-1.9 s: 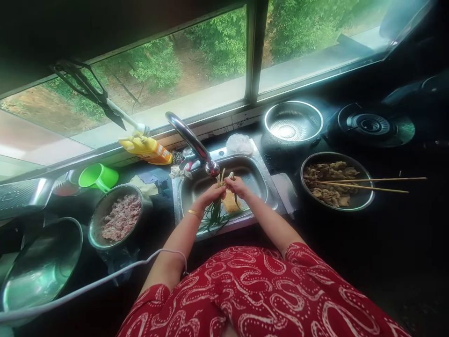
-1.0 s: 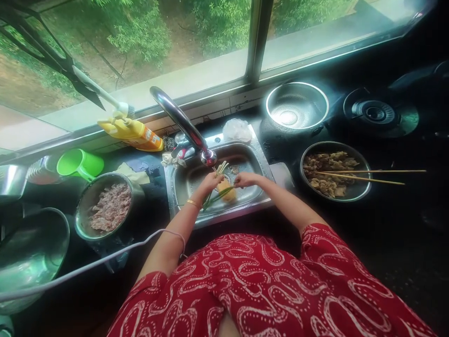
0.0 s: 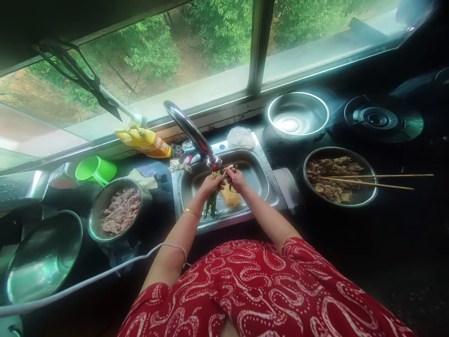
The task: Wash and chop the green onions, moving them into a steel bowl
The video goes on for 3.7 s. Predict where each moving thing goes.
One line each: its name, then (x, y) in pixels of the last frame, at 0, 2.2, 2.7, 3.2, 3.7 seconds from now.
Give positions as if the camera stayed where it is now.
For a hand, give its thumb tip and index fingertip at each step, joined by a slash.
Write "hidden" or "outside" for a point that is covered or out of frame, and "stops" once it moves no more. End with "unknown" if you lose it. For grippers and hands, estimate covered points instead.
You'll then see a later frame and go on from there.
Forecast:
bunch of green onions: (214, 189) (204, 189) (208, 191) (218, 176) (230, 161)
left hand: (226, 176)/(223, 180) (214, 178)/(211, 182) (218, 175)/(216, 181) unknown

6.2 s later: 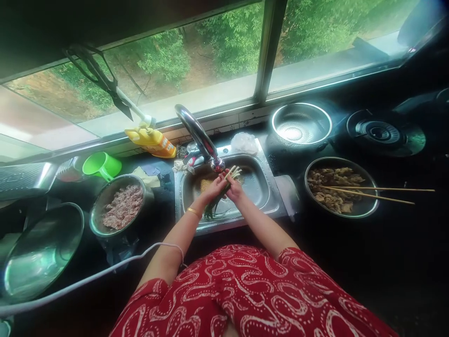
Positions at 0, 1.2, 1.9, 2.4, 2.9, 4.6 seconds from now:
bunch of green onions: (220, 191) (218, 194) (234, 169) (229, 178) (221, 186) (194, 168)
steel cleaver: (287, 194) (287, 194) (287, 194) (287, 194) (287, 194) (284, 237)
left hand: (229, 183)/(228, 181) (228, 190)/(227, 194) (228, 179)/(227, 186) (215, 176)/(215, 172) (228, 176)/(228, 184) (198, 157)/(197, 160)
right hand: (225, 174)/(225, 172) (222, 178)/(218, 181) (238, 147)/(232, 153) (229, 158)/(228, 161) (220, 167)/(223, 172) (287, 259)/(287, 261)

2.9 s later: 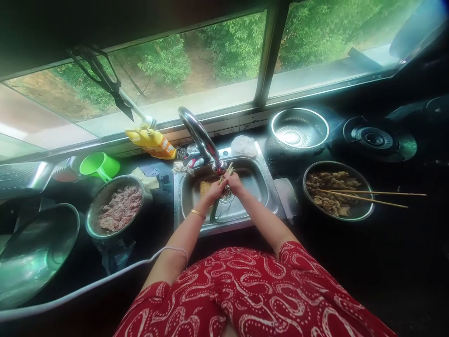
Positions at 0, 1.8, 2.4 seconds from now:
bunch of green onions: (221, 188) (194, 170) (153, 191)
steel cleaver: (286, 197) (285, 237) (332, 273)
left hand: (228, 178)/(227, 186) (198, 159)/(197, 162) (151, 182)/(155, 184)
right hand: (220, 169)/(223, 174) (286, 262)/(285, 264) (307, 277)/(307, 287)

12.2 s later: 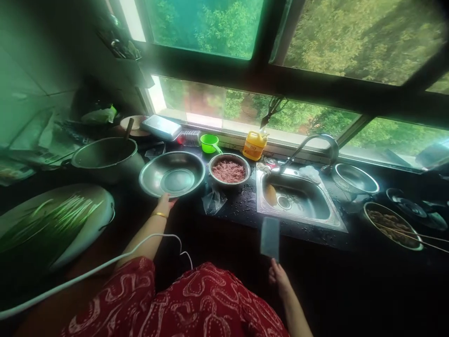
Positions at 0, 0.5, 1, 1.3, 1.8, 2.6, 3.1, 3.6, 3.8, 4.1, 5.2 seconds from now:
bunch of green onions: (49, 229) (49, 229) (26, 238) (26, 233) (10, 223) (5, 232) stops
steel cleaver: (270, 239) (207, 226) (141, 212) (101, 204) (79, 196) (85, 205) (76, 214) (75, 214) (75, 215) (76, 214) (57, 224)
small bunch of dark green stalks: hidden hidden hidden (23, 271) (18, 271) (8, 269) (26, 280) (26, 277) (26, 276) (37, 269) (43, 273)
left hand: (172, 189)/(170, 187) (139, 222)/(144, 218) (78, 229)/(53, 213) (60, 230)/(44, 215) (41, 226)/(46, 209) (62, 228)/(63, 221) (62, 237)/(64, 231) (57, 230)/(61, 231) (60, 230)/(64, 231) (64, 225)/(71, 226) (67, 230)/(75, 230)

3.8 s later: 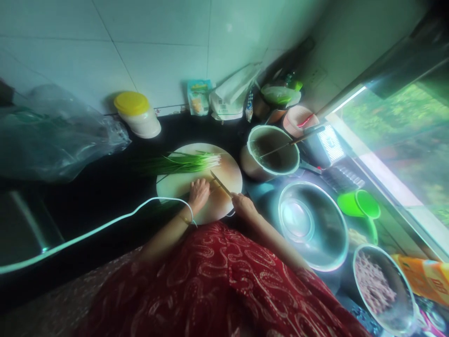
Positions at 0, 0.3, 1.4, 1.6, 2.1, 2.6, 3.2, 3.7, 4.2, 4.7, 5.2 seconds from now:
steel cleaver: (221, 184) (222, 184) (212, 187) (211, 187) (208, 182) (208, 182) (205, 182) (206, 182) (203, 183) (203, 183) (207, 184)
right hand: (234, 199)/(231, 197) (233, 197)/(231, 197) (229, 204)/(225, 200) (228, 204)/(224, 202) (226, 199)/(221, 193) stops

